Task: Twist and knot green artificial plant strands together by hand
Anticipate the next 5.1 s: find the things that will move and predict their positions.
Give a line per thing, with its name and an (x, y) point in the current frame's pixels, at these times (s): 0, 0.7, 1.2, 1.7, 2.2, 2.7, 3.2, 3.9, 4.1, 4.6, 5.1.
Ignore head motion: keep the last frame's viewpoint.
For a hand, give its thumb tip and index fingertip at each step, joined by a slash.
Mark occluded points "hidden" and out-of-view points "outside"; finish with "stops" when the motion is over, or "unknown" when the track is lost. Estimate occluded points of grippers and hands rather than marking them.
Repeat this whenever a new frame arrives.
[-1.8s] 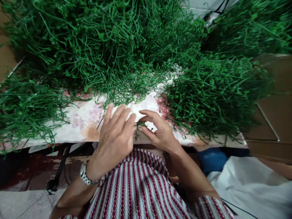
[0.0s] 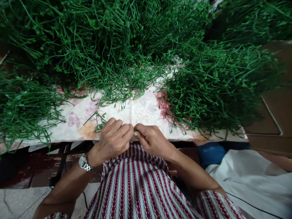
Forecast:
small bunch of green artificial plant strands: (135, 133) (127, 117) (129, 118) (130, 121) (130, 128) (136, 142) (137, 120) (140, 123) (138, 120) (134, 131) (128, 129)
left hand: (128, 132)/(134, 129) (125, 111)/(134, 107) (123, 115)/(127, 115) (127, 120)/(128, 120) (127, 126)/(128, 132) (136, 136)/(129, 141) (136, 117)/(136, 118) (135, 120)/(136, 125) (132, 119)/(133, 124) (129, 129)/(126, 131) (127, 119)/(124, 123)
right hand: (135, 133)/(136, 135) (129, 119)/(129, 113) (134, 117)/(132, 118) (135, 121)/(135, 125) (131, 130)/(133, 131) (138, 140)/(144, 142) (140, 119)/(134, 119) (141, 123)/(139, 124) (137, 123)/(137, 124) (134, 131)/(136, 133) (154, 113)/(151, 118)

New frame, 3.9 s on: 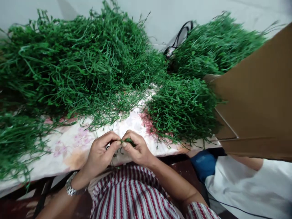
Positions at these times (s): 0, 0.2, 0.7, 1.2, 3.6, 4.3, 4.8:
small bunch of green artificial plant strands: (122, 144) (120, 142) (117, 152) (111, 152) (116, 141) (111, 141) (113, 144)
left hand: (119, 141)/(120, 146) (117, 141)/(118, 145) (114, 150)/(111, 153) (111, 142)/(108, 146) (110, 127)/(109, 128) (110, 138)/(109, 141) (113, 138)/(110, 140)
right hand: (123, 144)/(122, 145) (120, 144)/(122, 144) (117, 152)/(120, 154) (133, 134)/(131, 138) unknown

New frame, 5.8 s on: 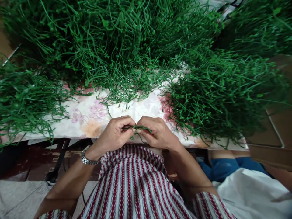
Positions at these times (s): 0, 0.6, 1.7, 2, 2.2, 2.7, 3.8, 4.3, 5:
small bunch of green artificial plant strands: (136, 130) (138, 154) (133, 148) (128, 125) (130, 124) (129, 121) (131, 132) (134, 136) (133, 136)
left hand: (133, 129)/(133, 132) (132, 149)/(132, 162) (126, 140)/(124, 150) (128, 122)/(125, 124) (130, 117)/(128, 117) (129, 120)/(127, 120) (126, 135)/(122, 137) (127, 137)/(124, 140) (127, 138)/(122, 138)
right hand: (139, 130)/(140, 132) (146, 152)/(149, 157) (139, 148)/(144, 150) (143, 124)/(142, 127) (133, 120)/(132, 122) (129, 125)/(128, 123) (131, 134)/(134, 138) (136, 137)/(139, 141) (134, 139)/(139, 143)

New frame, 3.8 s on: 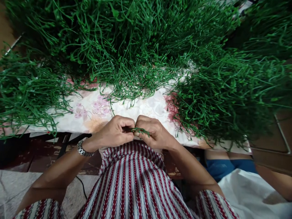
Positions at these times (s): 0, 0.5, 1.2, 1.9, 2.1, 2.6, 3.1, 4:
small bunch of green artificial plant strands: (137, 131) (139, 135) (139, 135) (126, 124) (130, 118) (137, 118) (136, 119) (132, 113)
left hand: (131, 133)/(127, 135) (132, 135)/(129, 138) (132, 136)/(127, 136) (126, 127)/(124, 127) (135, 122)/(131, 120) (138, 113)/(136, 115) (138, 114)/(134, 115) (136, 102)/(129, 104)
right hand: (136, 132)/(139, 137) (141, 135)/(145, 140) (139, 137)/(144, 142) (151, 126)/(153, 132) (147, 113)/(144, 117) (140, 112)/(141, 116) (139, 116)/(137, 120) (151, 107)/(148, 113)

